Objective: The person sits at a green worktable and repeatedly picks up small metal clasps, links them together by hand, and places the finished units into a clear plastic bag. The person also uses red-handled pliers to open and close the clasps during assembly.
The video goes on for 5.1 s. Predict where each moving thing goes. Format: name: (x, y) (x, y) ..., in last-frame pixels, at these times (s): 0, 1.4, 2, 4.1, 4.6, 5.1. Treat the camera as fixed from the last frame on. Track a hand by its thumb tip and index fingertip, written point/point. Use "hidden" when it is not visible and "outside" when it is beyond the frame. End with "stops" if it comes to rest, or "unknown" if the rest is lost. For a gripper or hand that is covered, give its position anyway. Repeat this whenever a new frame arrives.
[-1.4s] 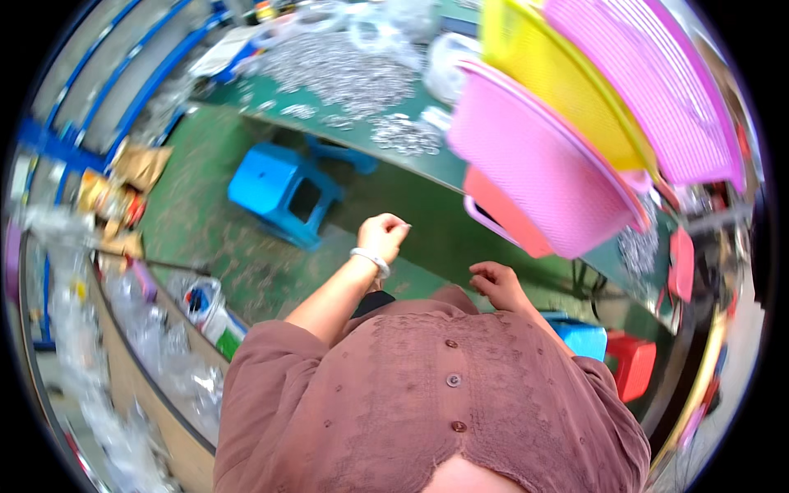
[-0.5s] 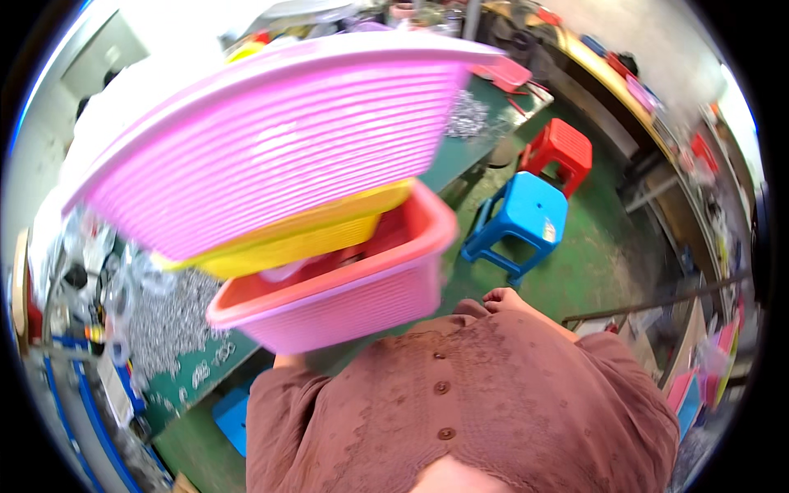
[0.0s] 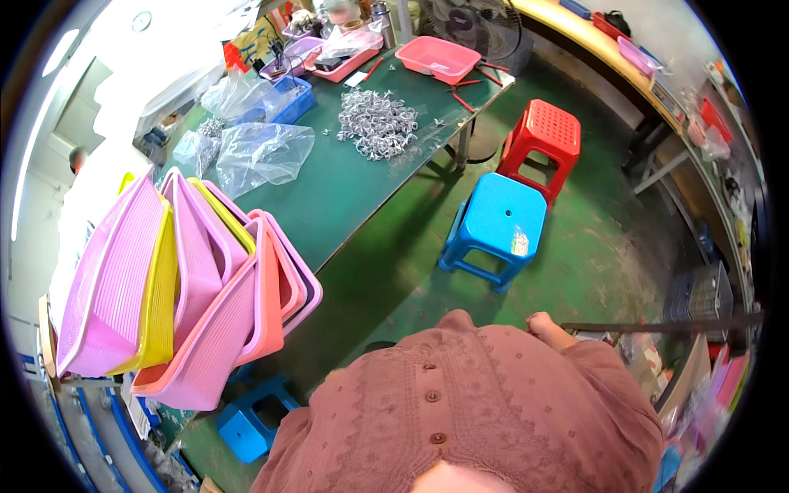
blue plastic stool: (497, 227) (455, 244) (453, 251) (433, 235) stops
left hand: (343, 370)/(342, 371) (419, 264)/(419, 281) (419, 255)/(421, 266) unknown
right hand: (526, 320)/(525, 322) (511, 275)/(509, 265) (463, 227)/(471, 230) (460, 135)/(456, 124) (449, 133)/(440, 117) (432, 131)/(425, 118)

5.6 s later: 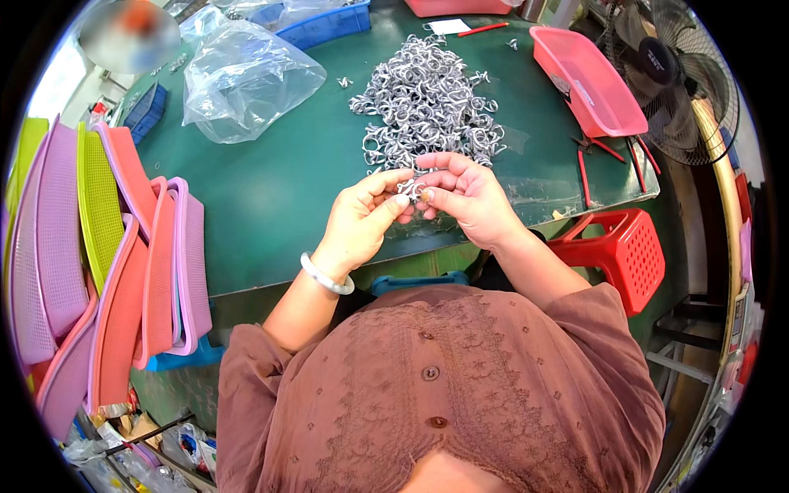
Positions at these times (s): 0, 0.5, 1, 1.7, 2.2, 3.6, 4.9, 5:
small silver metal clasp: (407, 190) (396, 195) (390, 193) (381, 195) (380, 198) (396, 205) (371, 216) (367, 217)
small silver metal clasp: hidden hidden hidden (395, 199) (396, 197) (406, 200) (422, 191) (420, 193)
left hand: (406, 199)/(411, 173) (387, 199)/(394, 185) (377, 199)/(385, 190) (361, 198)/(380, 192) (363, 198)/(382, 201) (385, 215)/(391, 193) (363, 225)/(373, 201) (367, 231)/(372, 202)
right hand: (427, 190)/(418, 163) (414, 193)/(406, 171) (414, 191)/(403, 178) (399, 193)/(389, 180) (403, 191)/(391, 179) (408, 189)/(396, 175) (425, 190)/(417, 171) (423, 191)/(415, 174)

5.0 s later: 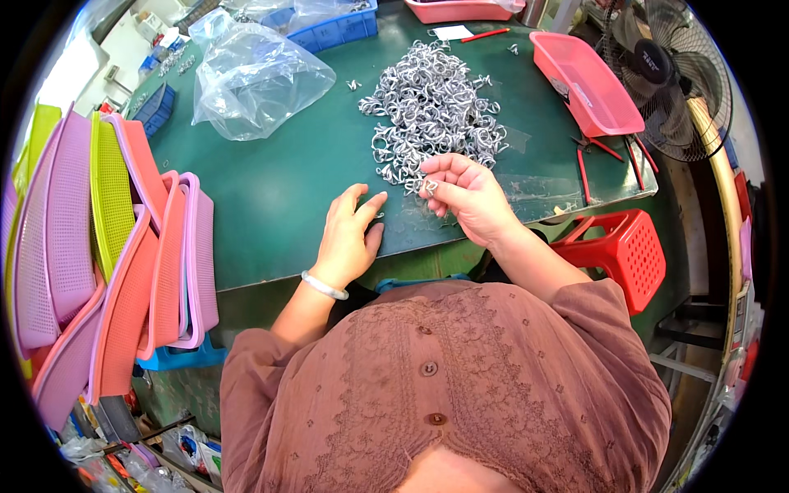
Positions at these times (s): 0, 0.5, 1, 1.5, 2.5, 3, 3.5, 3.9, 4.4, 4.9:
small silver metal clasp: (378, 214) (378, 214) (378, 214) (378, 214) (378, 214) (390, 215) (408, 221) (405, 217) (407, 214) (405, 211)
small silver metal clasp: (429, 186) (408, 203) (418, 193) hidden hidden hidden hidden hidden hidden hidden
left hand: (376, 225)/(382, 197) (405, 217)/(400, 204) (398, 210)/(397, 196) (359, 227)/(356, 214) (371, 226)/(364, 200) (383, 216)/(388, 214) (402, 229)/(409, 219) (399, 225)/(405, 218) (398, 226)/(406, 216) (396, 229)/(388, 194)
right hand: (432, 184)/(424, 169) (415, 201)/(407, 184) (429, 194)/(422, 185) outside (486, 173)/(477, 163) (439, 230)/(429, 207) (423, 229)/(414, 214) (424, 226)/(412, 211) (425, 217)/(419, 212) (417, 210)/(414, 218)

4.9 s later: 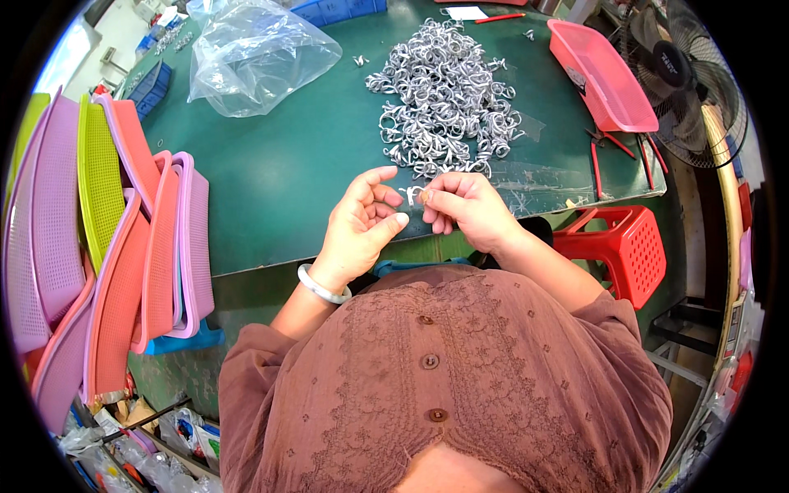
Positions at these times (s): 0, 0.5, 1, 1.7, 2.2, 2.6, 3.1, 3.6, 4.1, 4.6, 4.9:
small silver metal clasp: (414, 195) (407, 200) (395, 201) hidden hidden hidden (395, 202) (389, 202) (386, 206) hidden hidden
bunch of linked silver clasps: hidden hidden hidden (425, 172) (424, 175) (424, 178) (421, 178) (411, 176) (409, 178) (418, 172) (425, 180)
left hand: (404, 214)/(397, 176) (407, 218)/(406, 185) (396, 211)/(397, 184) (398, 194)/(401, 187) (420, 174)/(420, 180) (411, 173)/(415, 180) (404, 173)/(409, 182) (396, 177)/(405, 182) (395, 176)/(401, 184) (399, 171)/(405, 177) (404, 183)/(404, 182)
right hand: (427, 195)/(423, 203) (420, 198)/(416, 208) (435, 197)/(430, 186) (437, 183)/(437, 164) (436, 186)/(434, 168) (435, 192)/(430, 168) (430, 191)/(428, 169) (432, 172)/(417, 155) (426, 168)/(416, 167) (439, 166)/(429, 160) (446, 178)/(442, 167)

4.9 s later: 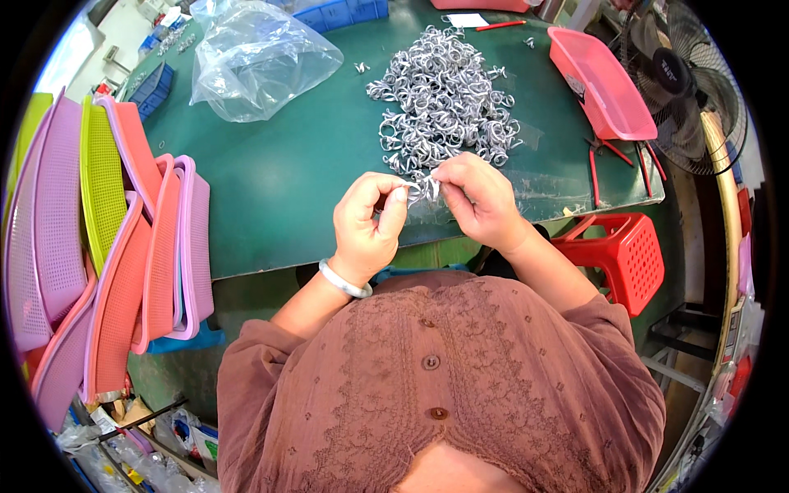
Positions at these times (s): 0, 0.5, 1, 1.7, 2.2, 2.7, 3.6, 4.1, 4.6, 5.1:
bunch of linked silver clasps: (423, 189) (423, 192) (417, 183) (410, 189) (409, 186) (407, 188) (416, 179) (414, 177) stops
left hand: (403, 191)/(403, 190) (404, 193)/(402, 193) (399, 184)/(395, 183) (391, 175)/(399, 191) (388, 180)/(402, 190) (388, 181)/(401, 190) (389, 175)/(412, 177) (391, 177)/(403, 179) (390, 179)/(400, 167) (379, 181)/(392, 164)
right hand: (444, 186)/(440, 175) (445, 193)/(444, 184) (436, 183)/(432, 169) (428, 187)/(411, 182) (428, 177)/(419, 176) (422, 183)/(411, 179) (432, 173)/(424, 174) (425, 170)/(422, 173) (427, 166)/(424, 171) (434, 166)/(429, 169)

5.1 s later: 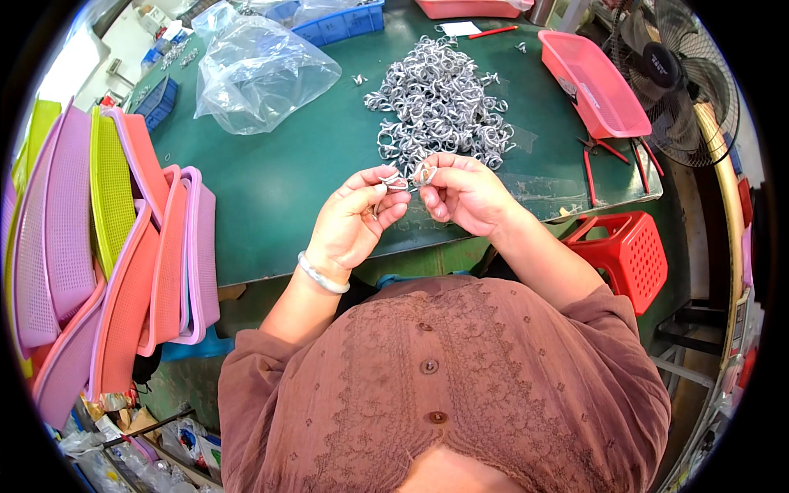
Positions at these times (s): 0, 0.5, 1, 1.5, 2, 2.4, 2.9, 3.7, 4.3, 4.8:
small silver metal clasp: (374, 210) (376, 205) (367, 208) (370, 213) (382, 214) (386, 217) (377, 221) (375, 220) (363, 222) (381, 225)
bunch of linked silver clasps: (407, 179) (412, 169) (396, 177) (397, 184) (400, 189) (395, 196) (378, 201) (379, 204) (369, 214) hidden
left hand: (377, 187)/(389, 171) (352, 172)/(390, 163) (343, 174)/(372, 179) (362, 189)/(376, 181) (351, 180)/(394, 177) (361, 182)/(397, 178) (361, 188)/(388, 181) (361, 188)/(386, 185) (353, 193)/(368, 195) (388, 198)/(392, 193)
right hand: (429, 171)/(424, 174) (436, 168)/(432, 170) (428, 170)/(424, 172) (420, 171)/(419, 176) (420, 172)/(415, 177) (411, 181)/(404, 182) (427, 179)/(413, 178) (424, 195)/(418, 187) (436, 192)/(433, 182) (429, 179)/(423, 174)

